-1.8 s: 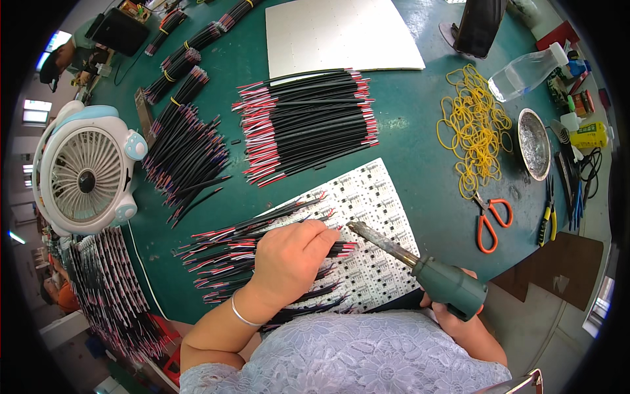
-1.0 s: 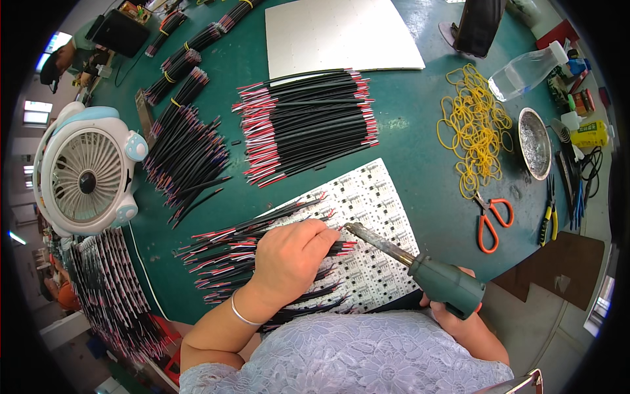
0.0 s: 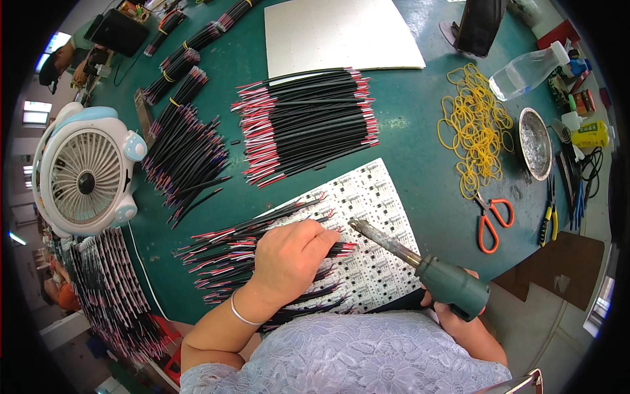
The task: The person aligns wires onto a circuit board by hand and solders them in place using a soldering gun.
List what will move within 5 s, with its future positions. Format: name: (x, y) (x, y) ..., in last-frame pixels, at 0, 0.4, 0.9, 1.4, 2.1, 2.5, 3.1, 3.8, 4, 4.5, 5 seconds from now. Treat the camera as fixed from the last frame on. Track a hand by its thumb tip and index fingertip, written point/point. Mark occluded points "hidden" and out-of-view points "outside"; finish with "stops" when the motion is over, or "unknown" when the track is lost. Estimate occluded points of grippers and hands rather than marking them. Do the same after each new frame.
green soldering gun: (446, 281) (438, 284) (450, 286) (440, 286) (477, 287) (466, 286) (445, 298) (449, 298) (449, 299) (440, 294) (453, 296)
handful of black wires: (320, 252) (320, 254) (322, 254) (322, 255) (305, 307) (327, 272) stops
left hand: (319, 245)/(333, 238) (321, 246)/(334, 238) (320, 246)/(333, 238) (322, 246)/(335, 239) (311, 279)/(322, 270) (322, 271)/(333, 254) (328, 266)/(342, 252) (327, 264)/(342, 251) (324, 266)/(341, 252) (327, 262)/(342, 250) (327, 262)/(343, 249)
right hand: (426, 309)/(423, 282) (422, 302)/(424, 280) (432, 309)/(430, 284) (424, 305)/(427, 284) (464, 312)/(457, 270) (450, 310)/(449, 275) (430, 316)/(427, 298) (432, 316)/(429, 298) (428, 319)/(427, 297) (423, 312)/(427, 291) (436, 311)/(430, 299)

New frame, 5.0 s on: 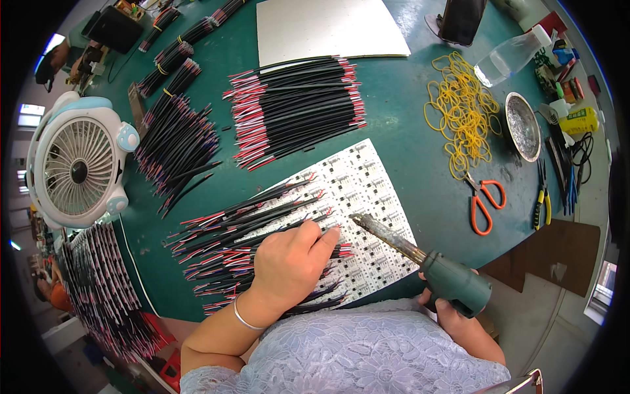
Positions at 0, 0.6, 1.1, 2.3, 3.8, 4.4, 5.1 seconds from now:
green soldering gun: (450, 278) (438, 280) (454, 283) (563, 243) (573, 199) (534, 221) (530, 219)
handful of black wires: (320, 254) (320, 251) (319, 251) (316, 246) (312, 263) (88, 195) (130, 159)
left hand: (319, 248)/(335, 233) (318, 247)/(334, 236) (317, 248)/(332, 237) (311, 248)/(327, 237) (306, 253)/(324, 239) (81, 169)/(86, 151) (135, 148)/(151, 133)
right hand: (434, 295)/(426, 283) (420, 303)/(424, 276) (435, 298)/(432, 290) (552, 248)/(546, 227) (567, 207)/(564, 193) (526, 238)/(516, 210) (522, 231)/(511, 205)

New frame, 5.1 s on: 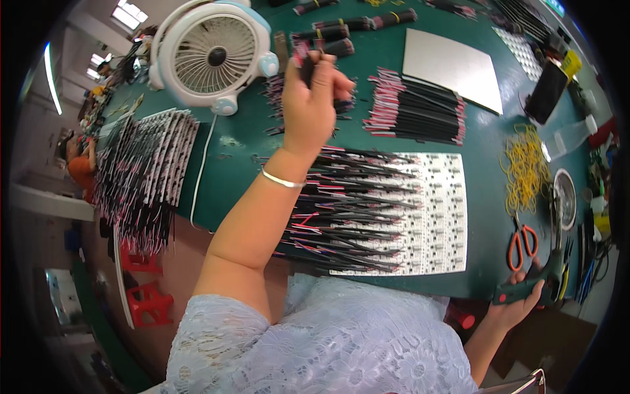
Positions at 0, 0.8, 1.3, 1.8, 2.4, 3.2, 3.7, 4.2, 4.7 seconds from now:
green soldering gun: (549, 271) (530, 251) hidden (581, 291) (511, 271) (483, 285) (485, 302) (475, 306) (469, 304)
handful of black wires: (307, 65) (416, 188) (406, 190) (396, 188) (399, 218) (399, 221) (399, 241) stops
left hand: (324, 60)/(331, 62) (406, 191)/(408, 184) (404, 195)/(412, 183) (396, 189)/(408, 178) (400, 214)/(407, 207) (398, 216)/(410, 206) (398, 234)/(412, 223) (401, 238)/(411, 229) (400, 239)/(408, 229)
right hand: (541, 278)/(538, 256) (521, 267)/(518, 244) unknown

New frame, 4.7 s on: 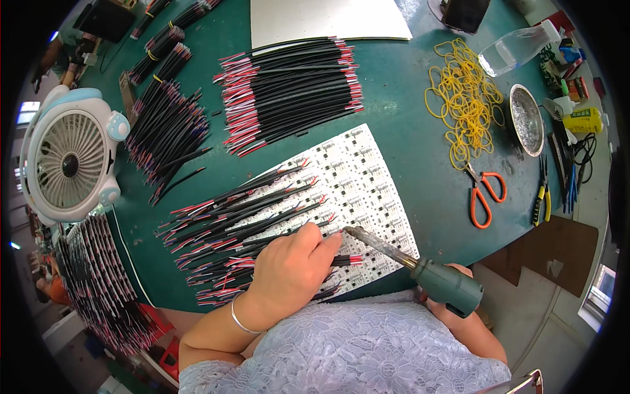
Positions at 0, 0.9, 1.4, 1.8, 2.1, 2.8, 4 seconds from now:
green soldering gun: (441, 282) (444, 284) (447, 284) (445, 283) (441, 287) (474, 269) (446, 289)
handful of black wires: (330, 262) (327, 259) (328, 260) (328, 258) (327, 260) (303, 294) (336, 272)
left hand: (331, 253)/(335, 239) (326, 253)/(337, 239) (327, 252)/(337, 239) (326, 251)/(334, 240) (328, 253)/(335, 242) (320, 277)/(323, 260) (330, 270)/(341, 258)
right hand: (422, 291)/(425, 283) (423, 297)/(422, 287) (423, 301)/(421, 291) (426, 297)/(424, 287) (423, 298)/(420, 288) (453, 292)/(452, 256) (426, 305)/(426, 285)

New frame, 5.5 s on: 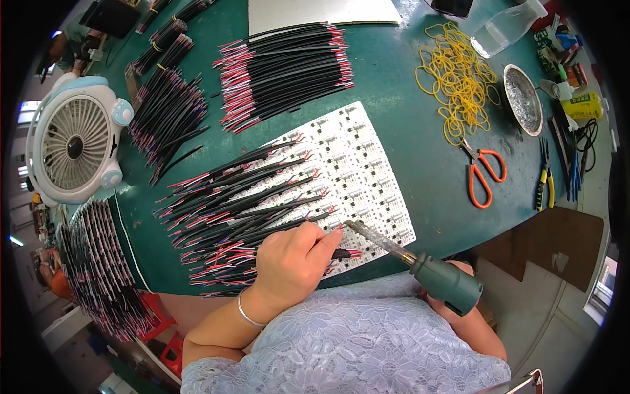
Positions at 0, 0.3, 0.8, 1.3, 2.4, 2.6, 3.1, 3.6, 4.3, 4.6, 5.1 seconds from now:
green soldering gun: (440, 278) (450, 277) (443, 279) (450, 281) (446, 285) (443, 285) (482, 255) (476, 236) (468, 232) (474, 247) (467, 231)
left hand: (319, 250)/(337, 236) (319, 251)/(337, 236) (318, 253)/(336, 237) (316, 252)/(337, 235) (327, 246)/(338, 235) (323, 246)/(339, 237) (330, 245)/(338, 235) (319, 249)/(338, 233) (320, 260)/(319, 243) (331, 255)/(336, 243) (323, 256)/(336, 244)
right hand: (421, 289)/(424, 279) (427, 294)/(426, 281) (424, 292)/(421, 283) (426, 293)/(424, 283) (429, 291)/(427, 287) (428, 293)/(426, 289) (459, 284)/(453, 247) (464, 266)/(451, 228) (453, 258)/(442, 222) (457, 274)/(447, 234) (449, 263)/(438, 216)

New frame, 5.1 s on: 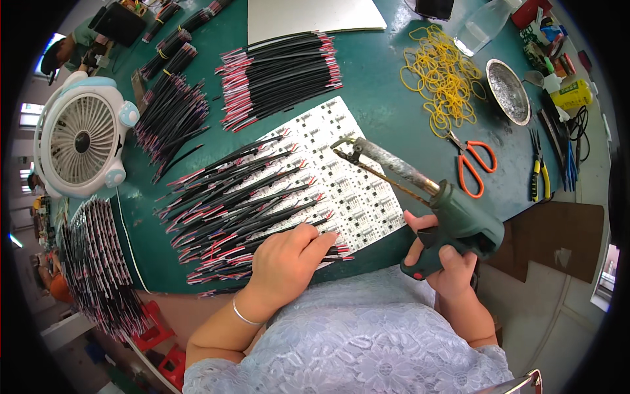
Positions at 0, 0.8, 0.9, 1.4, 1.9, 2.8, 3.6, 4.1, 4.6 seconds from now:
green soldering gun: (461, 217) (458, 276) (455, 282) (439, 290) (435, 287) (434, 290) (436, 293) (461, 286) (465, 292)
left hand: (319, 250)/(331, 237) (324, 252)/(336, 240) (323, 252)/(334, 239) (329, 249)/(334, 238) (322, 249)/(335, 238) (329, 248)/(334, 238) (319, 248)/(335, 241) (319, 252)/(334, 240) (324, 265)/(331, 252)
right hand: (444, 249)/(431, 205) (441, 293)/(432, 266) (432, 301)/(430, 274) (417, 298)/(421, 292) (418, 295)/(419, 287) (417, 298)/(418, 291) (420, 301)/(418, 295) (443, 311)/(439, 271) (446, 303)/(441, 294)

